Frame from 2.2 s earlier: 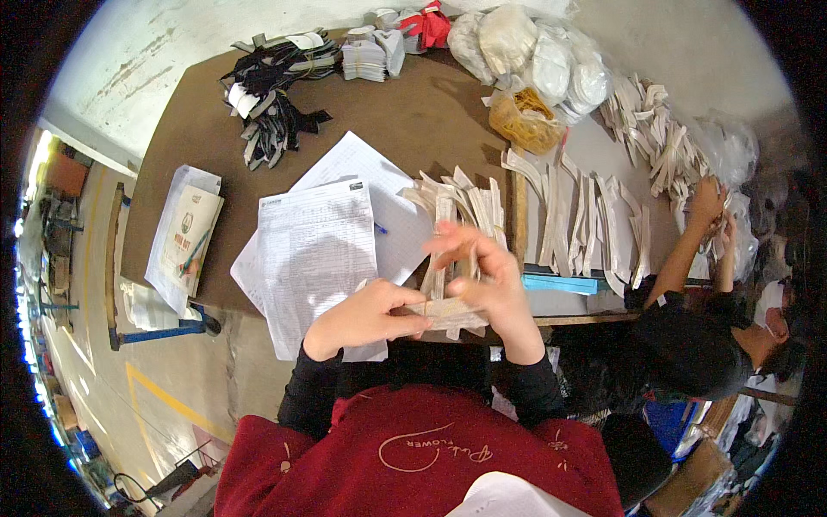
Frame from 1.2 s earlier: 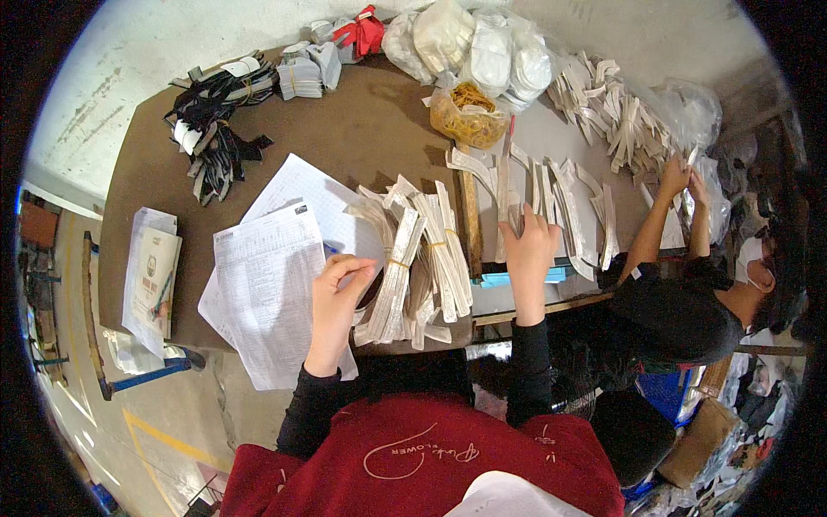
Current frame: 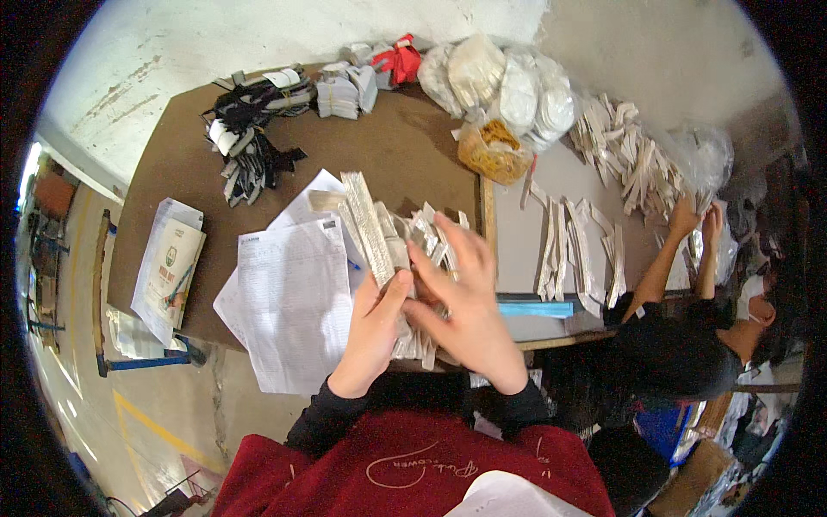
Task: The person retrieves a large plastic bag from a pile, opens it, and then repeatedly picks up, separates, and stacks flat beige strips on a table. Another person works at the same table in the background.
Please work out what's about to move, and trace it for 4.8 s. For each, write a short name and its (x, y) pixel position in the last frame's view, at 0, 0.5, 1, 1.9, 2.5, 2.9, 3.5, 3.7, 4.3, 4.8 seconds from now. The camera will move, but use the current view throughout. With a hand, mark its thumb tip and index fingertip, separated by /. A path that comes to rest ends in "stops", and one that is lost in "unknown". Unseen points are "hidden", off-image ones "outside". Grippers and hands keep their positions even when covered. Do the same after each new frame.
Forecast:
bundle of beige strips: (377, 246) (304, 312) (286, 325) (379, 378) (388, 270) (367, 339) (427, 297) (446, 290) (485, 288) (485, 288)
yellow rubber band: hidden hidden hidden hidden (432, 302) (387, 342) (411, 308) (430, 304) (485, 292) (485, 292)
left hand: (402, 268)/(403, 246) (352, 276)/(378, 275) (361, 261)/(379, 273) (445, 342)/(440, 337) (401, 288)/(411, 292) (394, 307)/(402, 314) (416, 363)/(418, 299) (291, 406)/(340, 381) (358, 342)/(383, 311) (414, 355)/(439, 327)
right hand: (423, 290)/(428, 234) (499, 132)/(499, 128) (547, 107)/(543, 101) (405, 314)/(369, 224) (447, 272)/(416, 225) (410, 377)/(396, 354) (414, 308)/(419, 303) (425, 302)/(427, 296) (533, 251)/(559, 245) (544, 259)/(564, 245)

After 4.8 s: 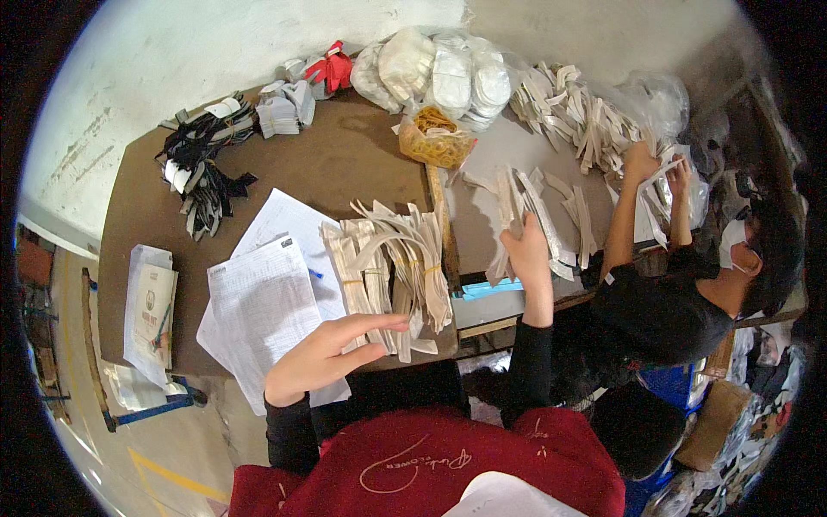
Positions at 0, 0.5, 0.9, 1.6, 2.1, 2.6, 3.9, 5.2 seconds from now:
bundle of beige strips: (508, 222) (397, 226) (351, 250) (323, 279) (336, 277) (328, 274) (355, 277) (328, 274)
yellow rubber band: hidden hidden hidden hidden hidden (458, 107) (403, 258) (389, 404)
left hand: (382, 351)/(402, 320) (396, 238)/(416, 222) (355, 250)/(364, 239) (314, 268)/(326, 256) (326, 267)/(339, 256) (322, 265)/(333, 256) (356, 274)/(359, 253) (315, 263)/(336, 251)
right hand: (503, 233)/(521, 216) (415, 263)/(426, 211) (369, 287)/(370, 232) (429, 115)/(432, 111) (427, 116)/(429, 111) (463, 94)/(460, 99) (379, 268)/(385, 258) (417, 458)/(404, 459)

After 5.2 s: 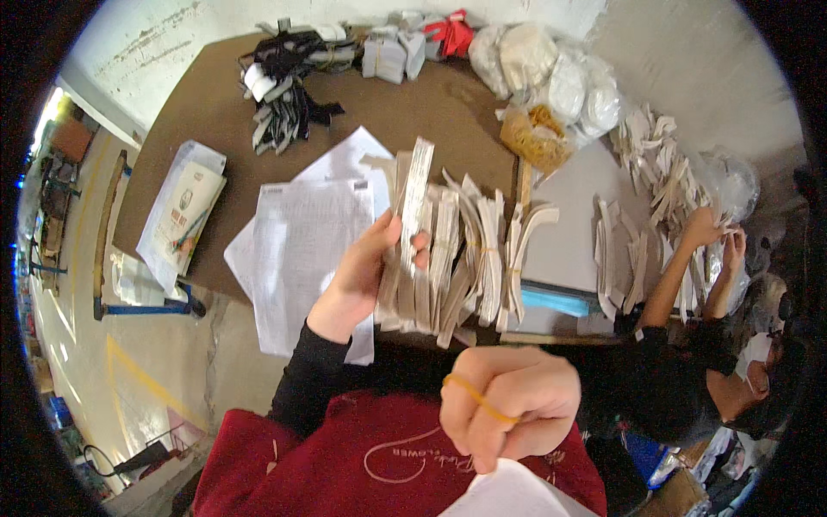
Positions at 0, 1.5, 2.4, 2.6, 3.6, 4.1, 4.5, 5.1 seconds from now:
bundle of beige strips: (408, 233) (456, 252) (450, 311) (419, 276) (450, 252) (458, 256) (459, 240) (459, 240)
bundle of beige strips: (606, 256) (606, 256) (606, 256) (606, 256) (610, 244) (583, 231) stops
yellow rubber band: (481, 398) (464, 269) (507, 269) (458, 284) (435, 251) (446, 257) (453, 241) (453, 241)
left hand: (398, 216)/(420, 211) (450, 269)/(454, 268) (446, 312)/(441, 321) (433, 284)/(422, 286) (412, 244)/(427, 245) (426, 251)/(429, 247) (431, 252)/(430, 246) (402, 250)/(404, 245)
right hand: (502, 464)/(472, 460) (457, 260)/(470, 203) (483, 281)/(484, 216) (442, 294)/(445, 255) (605, 254)/(615, 252) (576, 245)/(590, 241) (563, 249)/(578, 249) (569, 245)/(585, 241)

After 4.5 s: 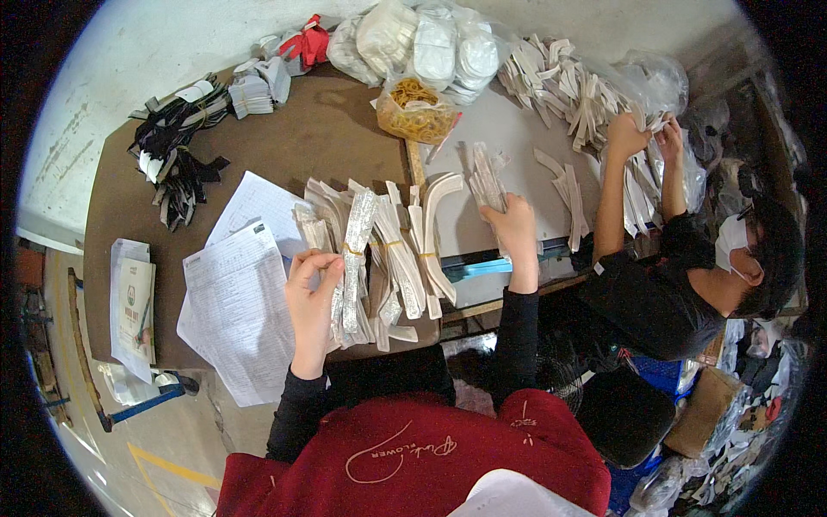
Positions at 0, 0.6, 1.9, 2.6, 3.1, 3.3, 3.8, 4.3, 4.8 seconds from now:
bundle of beige strips: (488, 187) (486, 185) (293, 276) (275, 285) (289, 286) (294, 268) (342, 257) (305, 251) (372, 321)
yellow rubber band: hidden hidden hidden hidden (447, 92) (442, 139) (381, 274) (314, 273) (395, 292)
left hand: (341, 267)/(338, 261) (308, 277)/(310, 271) (309, 270)/(334, 249) (291, 286)/(297, 265) (300, 286)/(310, 266) (306, 275)/(316, 242) (354, 273)/(364, 254) (321, 257)/(333, 241) (363, 325)/(368, 328)
right hand: (484, 210)/(501, 203) (488, 204)/(505, 194) (361, 300)/(345, 277) (415, 96)/(409, 87) (442, 68)/(446, 78) (439, 111)/(434, 111) (360, 265)/(354, 193) (439, 378)/(466, 222) (392, 291)/(352, 232)

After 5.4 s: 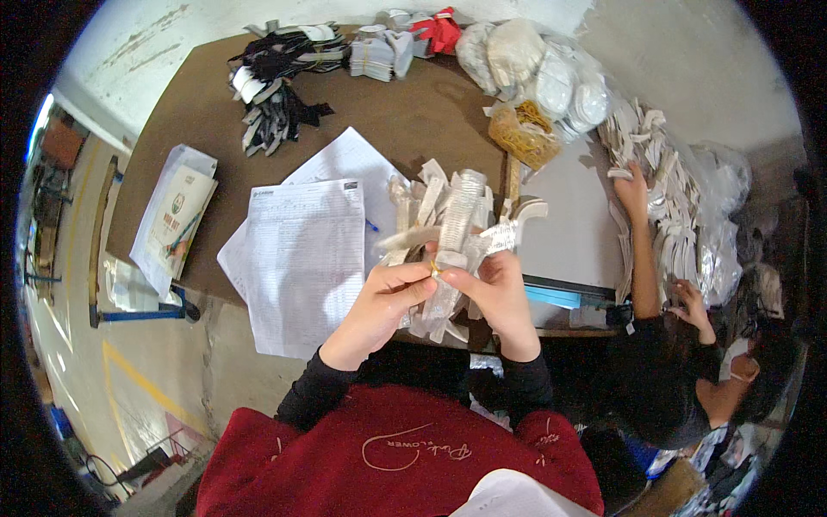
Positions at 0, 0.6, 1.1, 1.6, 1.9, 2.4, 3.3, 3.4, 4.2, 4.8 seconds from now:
bundle of beige strips: (446, 258) (469, 218) (469, 218) (469, 218) (469, 218) (469, 218) (469, 218) (469, 218) hidden hidden
bundle of beige strips: (624, 252) (624, 252) (624, 250) (622, 245) (585, 234) (564, 226) (576, 223) (581, 224) (380, 256) (385, 267)
yellow rubber band: (435, 268) (469, 213) (469, 213) (469, 213) (469, 213) (469, 213) (469, 213) (469, 213) hidden hidden
left hand: (429, 280)/(444, 267) (390, 259)/(388, 261) (399, 256)/(397, 256) (401, 256)/(399, 257) (411, 262)/(409, 264) (389, 263)/(389, 267) (397, 275)/(398, 278) (400, 278)/(403, 279) (413, 260)/(416, 244) (408, 274)/(422, 262)
right hand: (447, 268)/(449, 239) (495, 225)/(524, 188) (614, 278)/(631, 275) (621, 267)/(627, 270) (580, 256)/(590, 255) (565, 250)/(574, 245) (572, 249)/(580, 241) (574, 249)/(580, 243) (543, 159)/(550, 138) (530, 112)/(534, 107)

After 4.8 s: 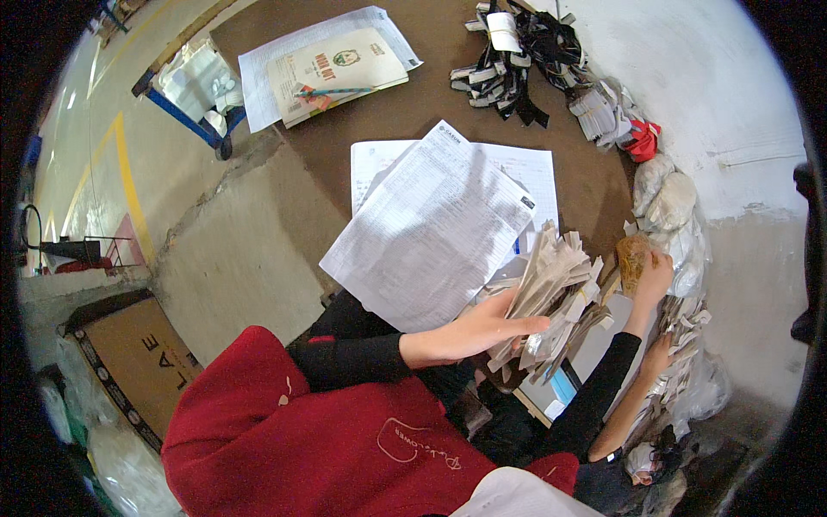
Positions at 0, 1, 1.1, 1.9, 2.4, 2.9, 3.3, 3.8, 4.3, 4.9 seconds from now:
bundle of beige strips: (530, 300) (531, 309) (534, 308) (557, 351) (599, 358) (534, 368) (587, 346) (565, 401) (573, 320) (573, 320)
yellow rubber band: hidden hidden hidden (560, 406) (579, 368) (571, 402) (580, 344) hidden hidden hidden
left hand: (543, 319)/(545, 312) (537, 302)/(549, 290) (540, 306)/(555, 293) (555, 353)/(554, 346) (576, 362)/(583, 346) (532, 373)/(520, 364) (566, 359)/(589, 336) (552, 346)/(552, 341) (363, 168)/(363, 165) (473, 225)/(469, 195)
right hand: (649, 253)/(653, 251) (662, 318)/(662, 297) (635, 336)/(636, 305) (512, 432)/(541, 425) (601, 374)/(603, 317) (530, 425)/(568, 366) (590, 381)/(592, 367) (612, 422)/(634, 388) (624, 350)/(637, 337) (568, 329)/(578, 322)

